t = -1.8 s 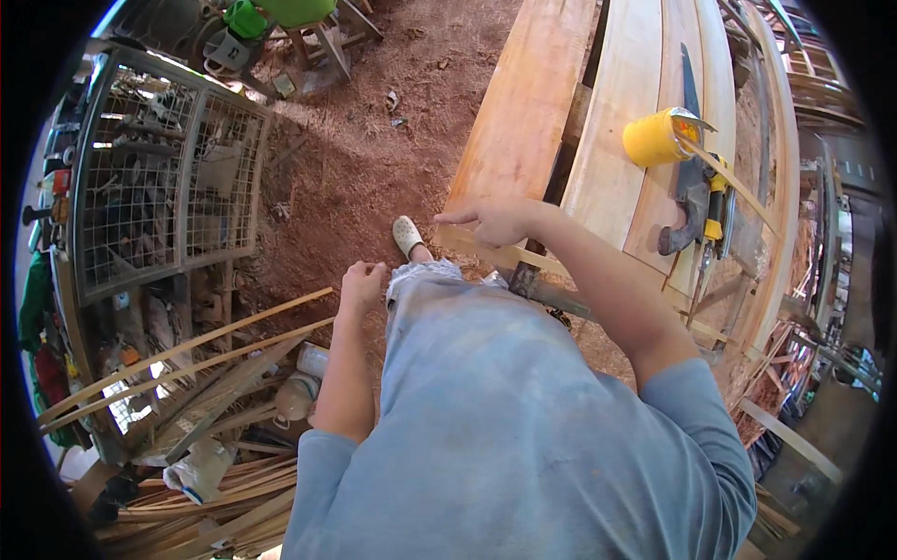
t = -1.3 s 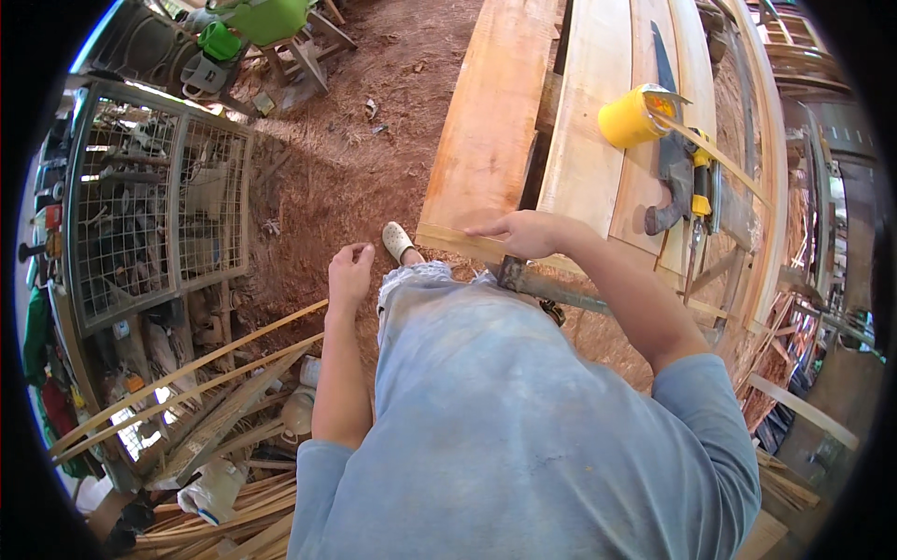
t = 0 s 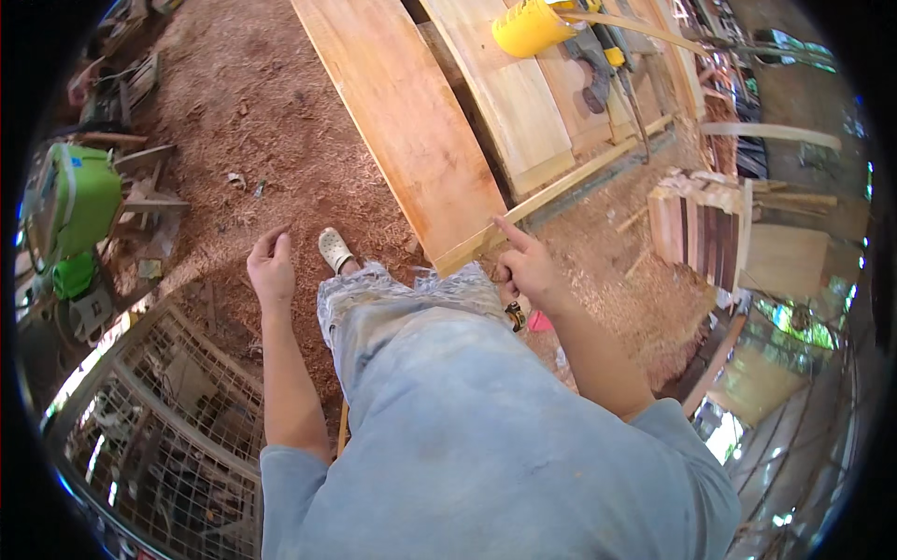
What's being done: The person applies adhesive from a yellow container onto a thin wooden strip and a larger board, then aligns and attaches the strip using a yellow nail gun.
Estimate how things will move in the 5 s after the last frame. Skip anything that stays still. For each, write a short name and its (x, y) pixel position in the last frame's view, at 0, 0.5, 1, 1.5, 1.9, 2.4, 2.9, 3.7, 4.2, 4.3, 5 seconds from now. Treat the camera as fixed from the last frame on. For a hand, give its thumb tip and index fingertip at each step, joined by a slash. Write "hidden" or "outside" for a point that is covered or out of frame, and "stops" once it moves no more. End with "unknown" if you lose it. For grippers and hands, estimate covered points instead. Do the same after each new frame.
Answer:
left hand: (282, 232)/(283, 224) (275, 214)/(278, 207) (266, 236)/(268, 227) (286, 231)/(286, 223) (265, 186)/(268, 183) (249, 157)/(253, 154) (264, 150)/(267, 146) (467, 241)/(482, 209) (459, 250)/(445, 214) (465, 242)/(446, 209) (240, 248)/(230, 247)
right hand: (504, 257)/(493, 220) (518, 236)/(514, 206) (502, 255)/(487, 229) (478, 279)/(467, 246) (499, 262)/(498, 227) (497, 281)/(489, 245) (488, 266)/(507, 238) (465, 303)/(466, 277) (509, 318)/(499, 317) (500, 302)/(495, 291) (454, 245)/(476, 207)

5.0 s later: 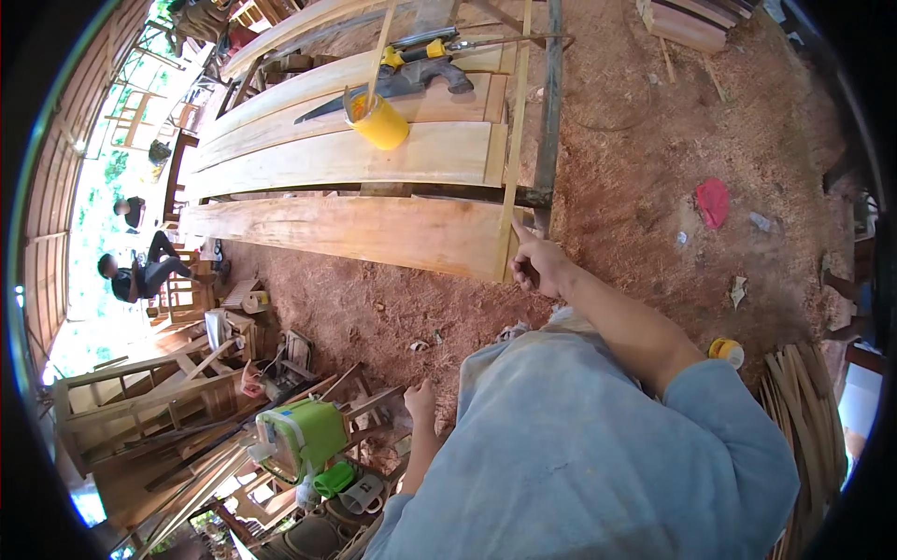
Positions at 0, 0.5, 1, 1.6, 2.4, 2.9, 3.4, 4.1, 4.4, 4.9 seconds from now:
long reddish wooden board: (331, 228) (331, 228) (331, 228) (331, 228) (323, 232) (351, 233) (365, 230) (357, 222) (367, 224) (381, 229)
hand saw with dark blade: (392, 87) (392, 87) (392, 87) (392, 87) (391, 83) (476, 61) (631, 22) (624, 174) stops
left hand: (429, 376)/(426, 381) (473, 267)/(464, 262) (515, 305)/(504, 297) (453, 287)/(470, 300) (516, 260)/(514, 270) (490, 271)/(489, 282) (455, 295)/(470, 297) (436, 247)/(432, 267) (435, 244)/(438, 267) (431, 251)/(438, 272)
right hand: (517, 254)/(515, 217) (539, 308)/(529, 306) (594, 232)/(589, 238) (506, 175)/(512, 186) (459, 73)/(468, 77) (531, 70)/(534, 75) (662, 83)/(668, 96) (689, 210)/(659, 180) (701, 227)/(668, 193) (692, 219)/(661, 186)

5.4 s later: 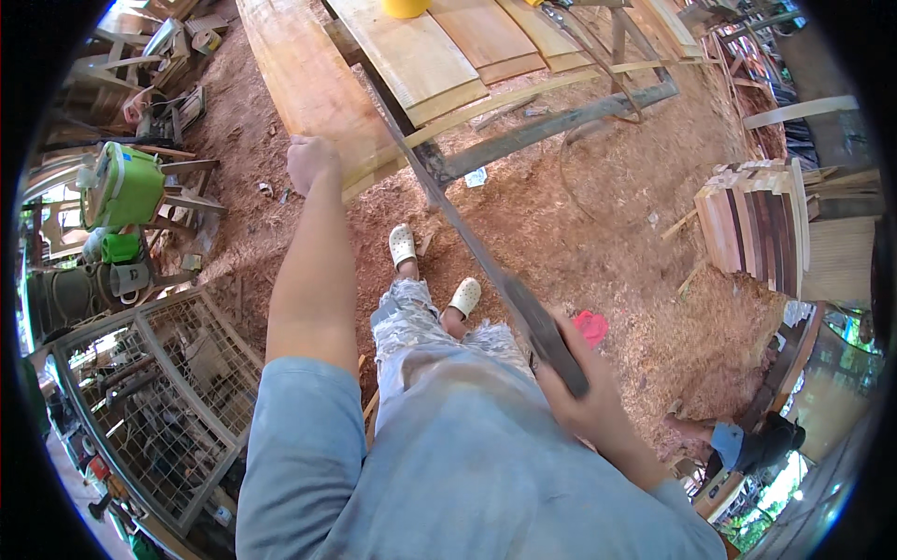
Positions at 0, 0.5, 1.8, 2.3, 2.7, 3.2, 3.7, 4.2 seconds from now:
long reddish wooden board: (300, 63) (298, 66) (290, 54) (306, 54) (291, 48) (287, 31) (312, 32) (276, 24)
hand saw with dark blade: (479, 255) (460, 236) (497, 277) (468, 214) (472, 231) (432, 176) (531, 270) (575, 344)
right hand: (537, 347)/(541, 293) (517, 325)/(521, 269) (532, 365)/(538, 311) (502, 305)/(499, 257) (505, 312)/(510, 261) (452, 252)/(458, 210) (539, 322)/(542, 292) (573, 354)/(567, 362)

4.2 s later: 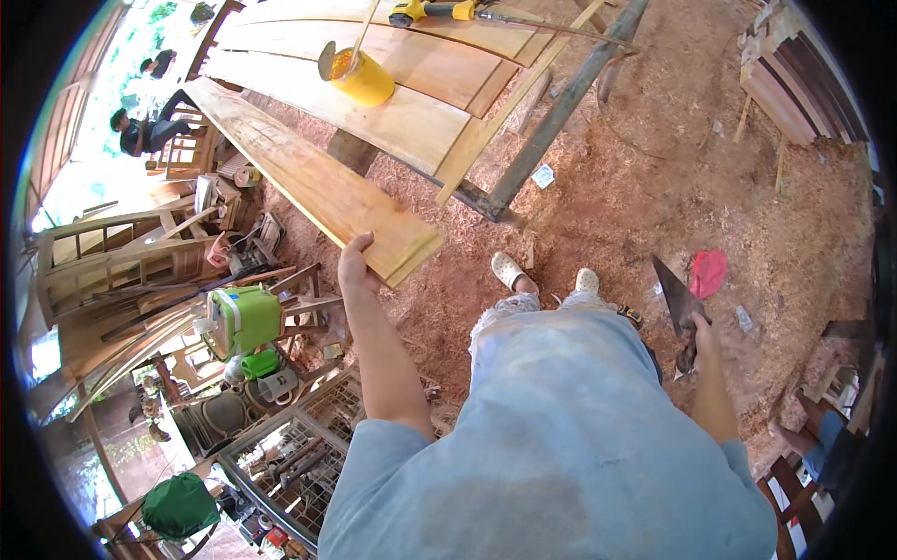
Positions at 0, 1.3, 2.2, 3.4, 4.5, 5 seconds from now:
long reddish wooden board: (292, 168) (316, 174) (317, 179) (299, 167) (265, 131) (287, 153)
hand saw with dark blade: (680, 302) (610, 4) (419, 15) (400, 21) (403, 25) (407, 18)
left hand: (367, 228)/(372, 224) (383, 217)/(389, 224) (442, 271)/(433, 276) (431, 264)/(428, 276) (401, 270)/(405, 279) (401, 251)/(401, 269)
right hand: (689, 309)/(687, 319) (683, 57)/(655, 68) (474, 24)/(467, 43) (473, 30)/(471, 52) (475, 41)/(474, 54) (472, 33)/(469, 51)

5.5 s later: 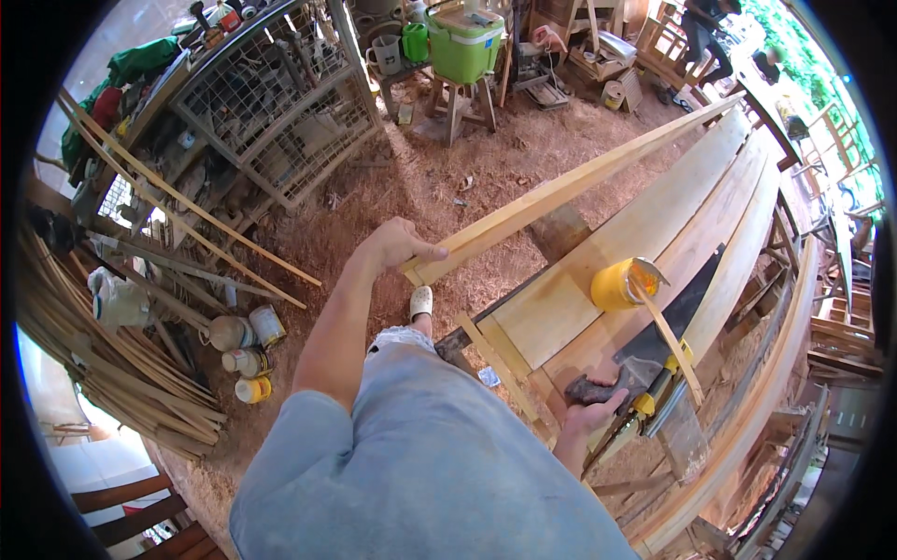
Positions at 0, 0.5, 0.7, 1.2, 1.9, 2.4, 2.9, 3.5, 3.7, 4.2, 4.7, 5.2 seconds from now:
long reddish wooden board: (572, 186) (581, 178) (584, 177) (586, 178) (577, 183) (558, 196) (564, 203) stops
hand saw with dark blade: (666, 333) (666, 328) (665, 328) (663, 328) (667, 328) (668, 338) (659, 344) stops
left hand: (440, 253)/(419, 247) (440, 247)/(419, 236) (440, 245)/(413, 229) (440, 248)/(404, 224) (416, 235)/(402, 238) (409, 273)/(419, 285) (419, 288)/(429, 295) stops
right hand: (626, 388)/(612, 374) (622, 385)/(609, 376) (620, 385)/(607, 377) (616, 383)/(607, 376) (617, 384)/(605, 377) (627, 393)/(613, 388) (635, 392)/(619, 390) stops

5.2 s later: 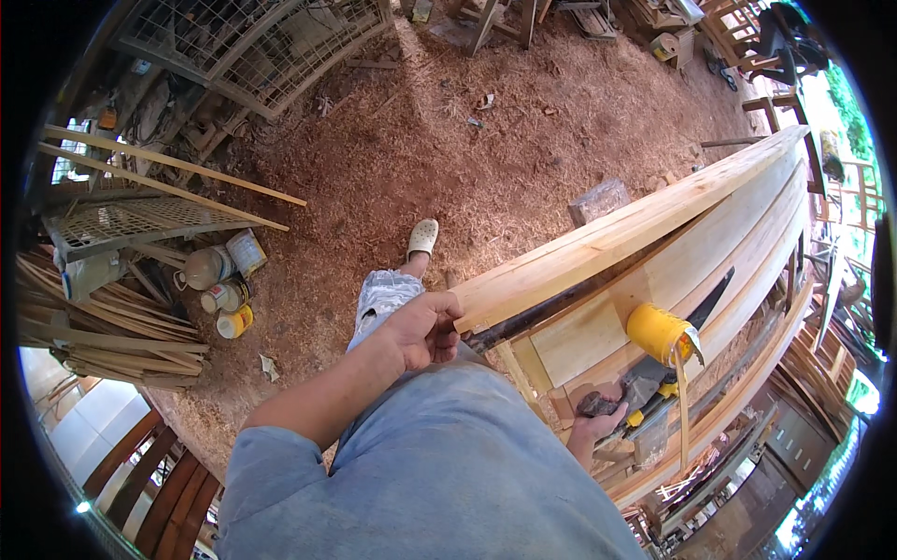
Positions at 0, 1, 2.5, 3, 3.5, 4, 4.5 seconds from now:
left hand: (460, 307)/(464, 310) (456, 305)/(461, 309) (453, 306)/(463, 304) (454, 308)/(448, 274) (453, 308)/(452, 279) (453, 306)/(453, 276) (452, 304)/(459, 284)

